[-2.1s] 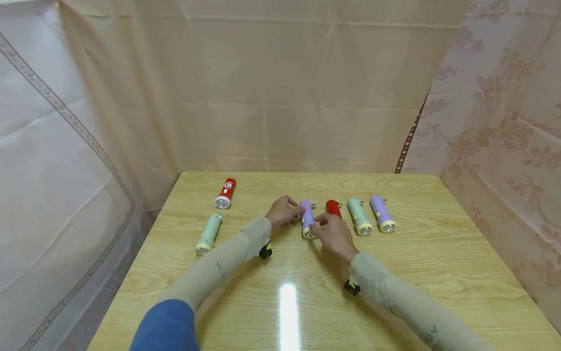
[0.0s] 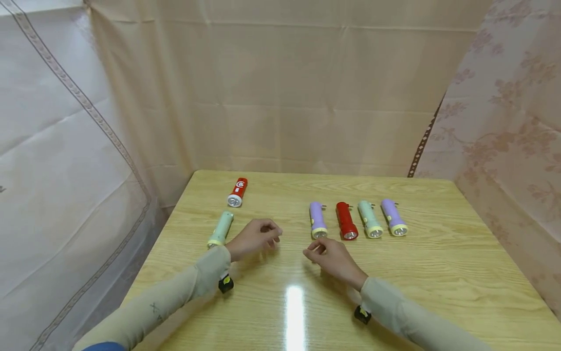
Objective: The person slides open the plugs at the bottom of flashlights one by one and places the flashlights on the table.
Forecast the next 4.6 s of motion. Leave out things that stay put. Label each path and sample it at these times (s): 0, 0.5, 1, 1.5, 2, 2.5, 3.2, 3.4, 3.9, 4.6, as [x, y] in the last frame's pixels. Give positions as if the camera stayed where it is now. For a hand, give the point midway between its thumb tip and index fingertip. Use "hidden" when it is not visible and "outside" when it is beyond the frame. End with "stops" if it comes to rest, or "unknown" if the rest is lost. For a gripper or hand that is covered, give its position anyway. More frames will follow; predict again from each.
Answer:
left hand: [282, 232] [255, 211] [227, 199] [213, 199] [217, 204] [220, 205] [225, 210] [225, 212] [224, 216] [220, 211]
right hand: [307, 252] [293, 249] [276, 247] [258, 243] [240, 241] [226, 244] [221, 244] stops

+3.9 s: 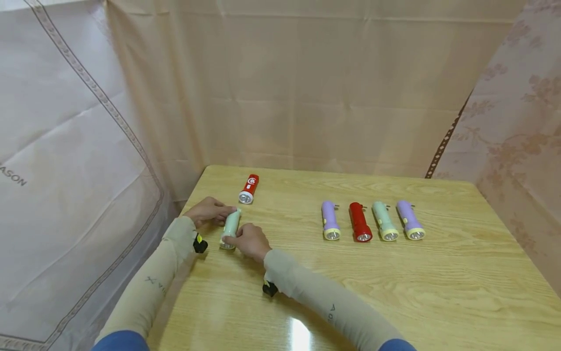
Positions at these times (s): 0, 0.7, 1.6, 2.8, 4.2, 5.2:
mint green flashlight with yellow rim: [231, 227] [230, 227] [242, 231] [284, 251] [292, 252] [294, 258]
left hand: [235, 212] [231, 208] [243, 210] [282, 227] [294, 229] [296, 238]
right hand: [230, 243] [229, 241] [245, 241] [289, 263] stops

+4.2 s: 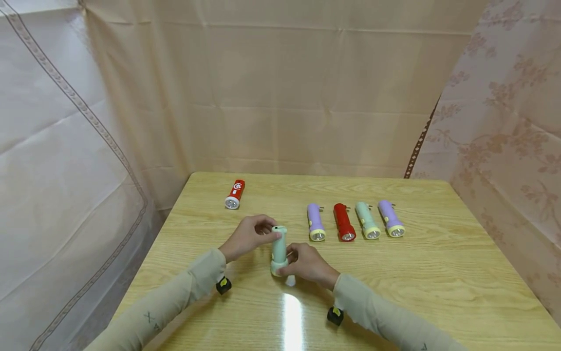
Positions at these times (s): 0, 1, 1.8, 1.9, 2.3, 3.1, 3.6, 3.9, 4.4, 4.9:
left hand: [281, 231] [283, 240] [280, 249] [280, 250] [278, 244] [280, 244] stops

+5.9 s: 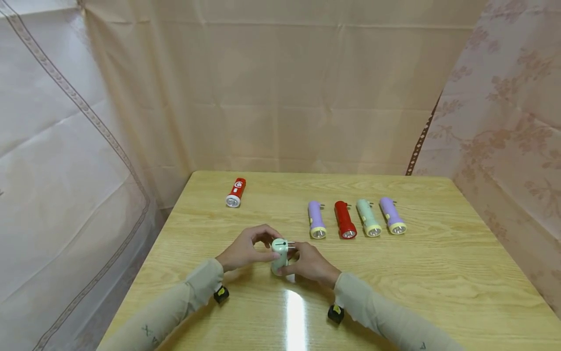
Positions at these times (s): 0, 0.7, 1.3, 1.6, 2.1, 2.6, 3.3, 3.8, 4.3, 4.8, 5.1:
mint green flashlight with yellow rim: [280, 256] [277, 248] [277, 247] [276, 247] [276, 246] [276, 243] [281, 225] [283, 219] stops
left hand: [281, 247] [276, 230] [274, 227] [274, 225] [273, 224] [273, 220] [280, 205] [283, 201] [285, 202] stops
right hand: [278, 264] [281, 259] [281, 261] [281, 261] [280, 261] [280, 257] [285, 237] [288, 228] [289, 225] stops

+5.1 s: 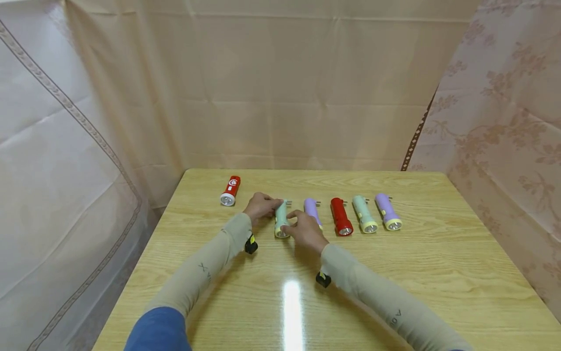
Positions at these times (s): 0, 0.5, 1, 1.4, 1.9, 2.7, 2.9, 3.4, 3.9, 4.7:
left hand: [281, 203] [282, 205] [282, 206] [280, 207] [275, 213] [284, 244] [282, 246] [274, 238] [252, 216] [216, 188]
right hand: [285, 222] [285, 222] [286, 223] [287, 224] [291, 226] [298, 250] [299, 252] [295, 250] [279, 241] [256, 230]

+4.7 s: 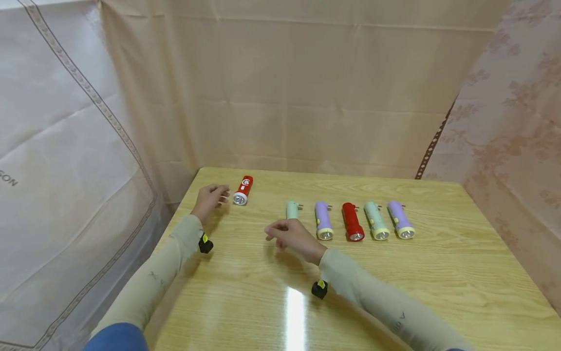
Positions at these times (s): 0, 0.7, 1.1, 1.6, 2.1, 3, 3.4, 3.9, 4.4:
left hand: [230, 187] [230, 180] [231, 181] [235, 181] [238, 182] [242, 189] [242, 188] [239, 178] [238, 178]
right hand: [267, 229] [248, 218] [243, 214] [243, 208] [244, 202] [244, 199] [242, 202] stops

